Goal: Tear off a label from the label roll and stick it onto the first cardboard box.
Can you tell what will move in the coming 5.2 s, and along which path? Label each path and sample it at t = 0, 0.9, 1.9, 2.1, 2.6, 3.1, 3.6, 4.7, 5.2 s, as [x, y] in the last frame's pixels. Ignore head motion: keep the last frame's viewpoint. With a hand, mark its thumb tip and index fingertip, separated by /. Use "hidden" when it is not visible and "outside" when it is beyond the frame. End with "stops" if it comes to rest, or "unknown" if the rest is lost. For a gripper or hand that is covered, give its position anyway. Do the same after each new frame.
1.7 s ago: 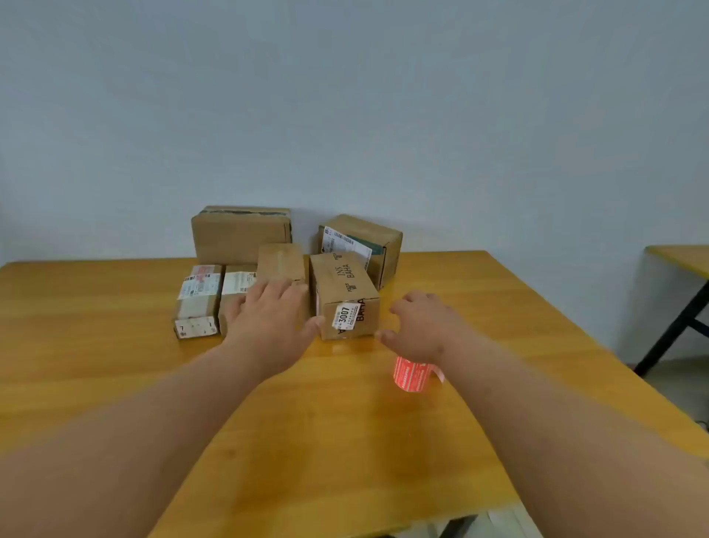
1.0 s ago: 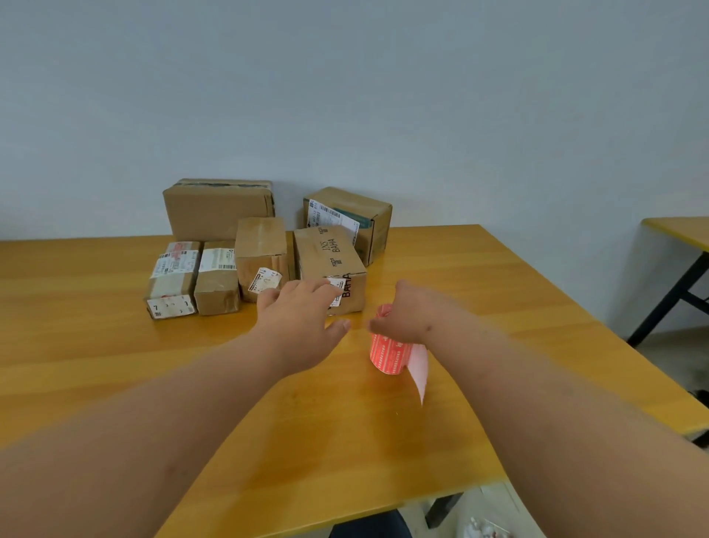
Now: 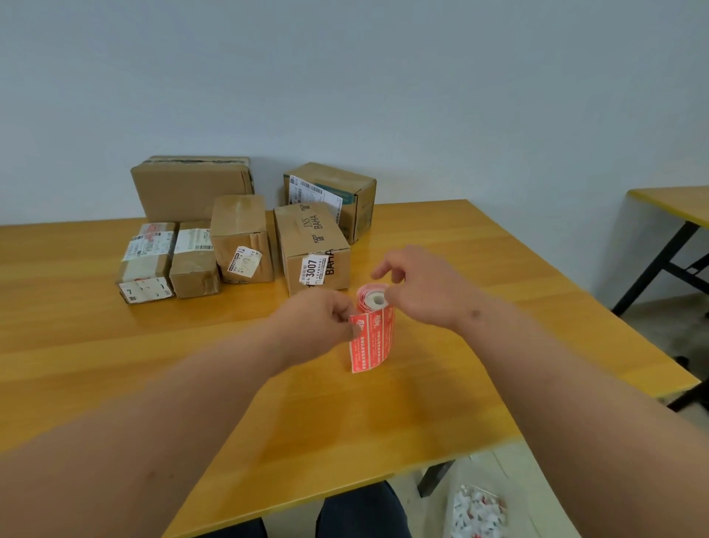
roll of red labels: [374, 322] [363, 335] [362, 331] [366, 332] [370, 330] stops
red label sticker: [359, 343] [337, 339] [336, 335] [340, 336] [347, 328] [346, 320] [341, 318] [347, 306] [350, 300]
left hand: [362, 327]/[357, 333] [350, 302]/[345, 316] [352, 297]/[343, 314] [356, 294]/[348, 313] [363, 300]/[360, 312] [356, 296]/[355, 305] [356, 296]/[350, 312] [358, 293]/[355, 303] [360, 295]/[354, 304]
right hand: [379, 287]/[369, 276] [347, 310]/[353, 313] [352, 305]/[359, 316] [350, 306]/[361, 311] [358, 311]/[379, 318] [354, 308]/[367, 309] [355, 315]/[370, 320] [352, 308]/[365, 311] [357, 302]/[372, 310]

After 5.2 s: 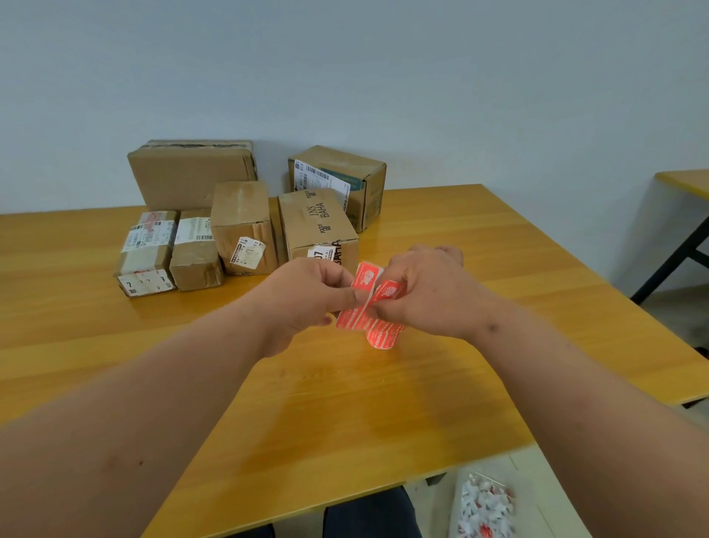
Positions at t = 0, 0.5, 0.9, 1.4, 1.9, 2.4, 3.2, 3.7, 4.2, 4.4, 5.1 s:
roll of red labels: [383, 334] [382, 334] [382, 333] [382, 333] [382, 334] [383, 332] [376, 318] stops
red label sticker: [359, 296] [358, 291] [362, 287] [359, 284] [359, 285] [348, 273] [326, 268] [311, 283] [273, 304] [257, 292] [264, 286]
left hand: [369, 292]/[363, 301] [369, 283]/[365, 293] [374, 280]/[364, 296] [370, 276]/[363, 291] [369, 290]/[363, 299] [358, 279]/[354, 287] [339, 276]/[335, 278] [324, 296]/[319, 295] [272, 288]/[266, 274] [271, 291]/[267, 286] [263, 285]/[268, 287]
right hand: [366, 299]/[382, 308] [368, 300]/[382, 305] [353, 300]/[370, 301] [355, 296]/[370, 296] [367, 297]/[379, 305] [360, 293]/[371, 298] [368, 271]/[395, 197] [324, 249]/[323, 251] [286, 265]/[288, 285] [270, 267]/[266, 286] [265, 283]/[255, 297]

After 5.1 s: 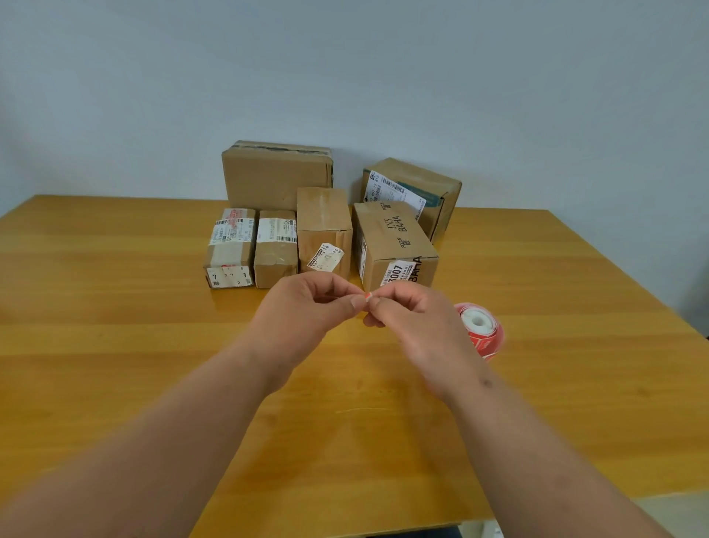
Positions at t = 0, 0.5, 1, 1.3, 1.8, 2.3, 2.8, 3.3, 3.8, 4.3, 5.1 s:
red label sticker: [367, 297] [353, 337] [306, 287] [333, 294] [329, 290] [273, 286] [266, 278] [266, 282] [280, 280] [284, 290] [289, 348]
white label backing strip: hidden [366, 316] [427, 322] [381, 337] stops
long narrow taped cardboard box: [232, 247] [232, 247] [232, 247] [232, 247] [232, 247] [232, 247] [232, 247] [232, 247] [234, 244] [200, 274] [257, 384]
left hand: [366, 297]/[370, 299] [356, 303]/[359, 313] [285, 272]/[289, 271] [310, 272]/[315, 270] [301, 285]/[309, 285] [251, 271]/[253, 272] [241, 279]/[243, 278] [238, 282]/[249, 278] [244, 261]/[233, 238] [198, 313]/[152, 269] [239, 387]/[229, 331]
right hand: [367, 294]/[358, 307] [370, 318]/[370, 333] [438, 318]/[448, 332] [367, 298]/[376, 297] [336, 309]/[332, 299] [308, 284]/[308, 286] [278, 288]/[276, 287] [281, 285]/[279, 281] [297, 266]/[291, 269] [300, 277]/[294, 277] [307, 334]/[310, 337]

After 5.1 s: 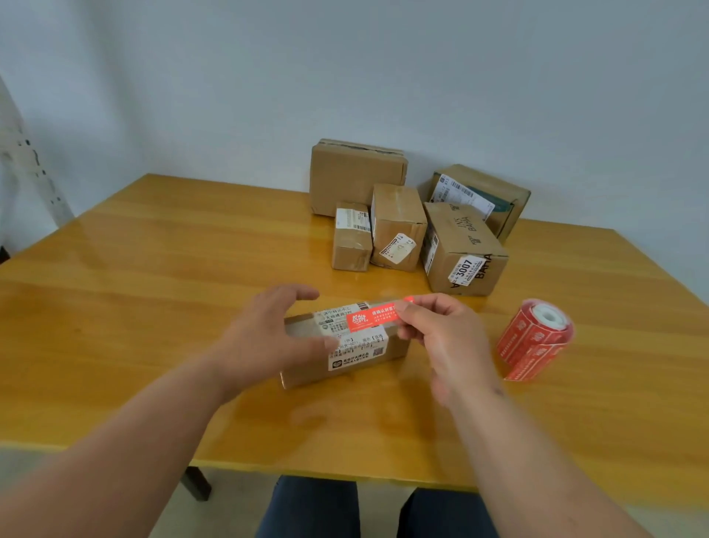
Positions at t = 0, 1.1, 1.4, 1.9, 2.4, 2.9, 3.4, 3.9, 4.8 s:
red label sticker: [378, 315] [352, 307] [346, 317] [347, 321] [348, 322] [348, 323] [343, 316] [347, 322] [343, 322]
left hand: [336, 341]/[326, 294] [325, 306]/[315, 319] [322, 309]/[311, 322] [326, 310]/[316, 319] [332, 313]/[318, 319] [343, 316]/[316, 318] [351, 319]/[316, 302] [334, 312]/[308, 329] [328, 309]/[303, 308]
right hand: [395, 305]/[397, 307] [364, 291]/[368, 274] [370, 293]/[379, 254] [364, 302]/[361, 275] [361, 303]/[358, 277] [361, 305]/[357, 279] [360, 308]/[378, 281] [360, 307]/[374, 286] [353, 293]/[366, 295]

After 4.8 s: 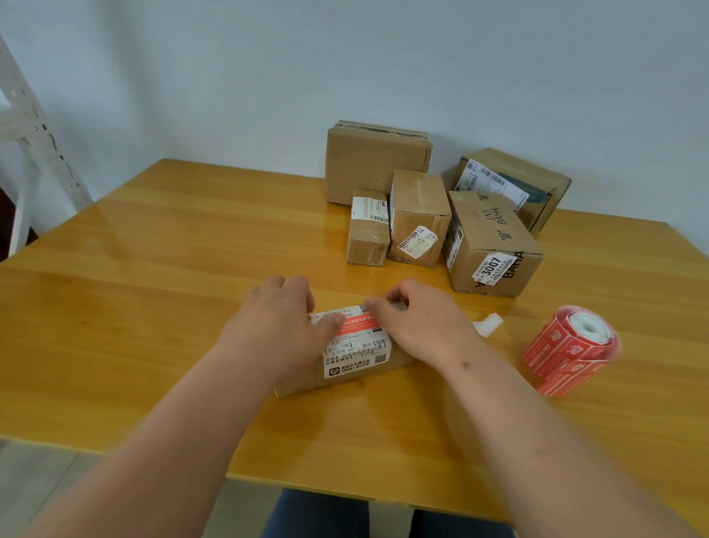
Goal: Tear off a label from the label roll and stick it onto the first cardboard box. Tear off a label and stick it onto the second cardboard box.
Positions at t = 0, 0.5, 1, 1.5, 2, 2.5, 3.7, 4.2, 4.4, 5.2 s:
red label sticker: [354, 324] [351, 329] [345, 333] [344, 335] [342, 336] [356, 321] hidden hidden hidden hidden
long narrow taped cardboard box: [345, 348] [345, 349] [340, 353] [339, 353] [337, 354] [349, 348] [373, 329] [359, 329] stops
left hand: [338, 310]/[312, 308] [324, 309]/[317, 302] [335, 330]/[323, 300] [309, 340]/[324, 300] [309, 319]/[320, 296] [327, 346]/[333, 312] [338, 288]/[311, 290] [561, 328]/[558, 328] [592, 364]/[584, 344] [581, 346]/[578, 360]
right hand: [366, 292]/[380, 294] [372, 301]/[383, 300] [351, 328]/[376, 300] [378, 323]/[374, 292] [375, 318]/[372, 295] [390, 350]/[393, 310] [445, 297]/[448, 312] [611, 366]/[613, 362] [597, 371]/[604, 360] [571, 353]/[590, 353]

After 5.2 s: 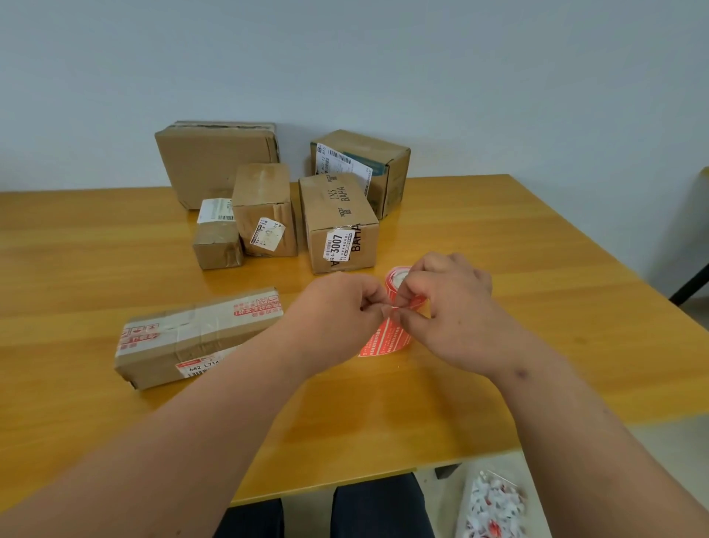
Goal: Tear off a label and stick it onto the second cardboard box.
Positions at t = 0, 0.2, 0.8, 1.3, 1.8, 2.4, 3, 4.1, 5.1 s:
red label sticker: [374, 336] [371, 332] [367, 332] [366, 329] [365, 314] [363, 314] [367, 308] [367, 304] [371, 303]
left hand: [390, 302]/[390, 315] [386, 298]/[385, 309] [380, 296]/[380, 313] [381, 292]/[380, 309] [385, 292]/[381, 304] [380, 290]/[373, 313] [384, 291]/[378, 308] [379, 295]/[377, 310] [379, 295]/[377, 308]

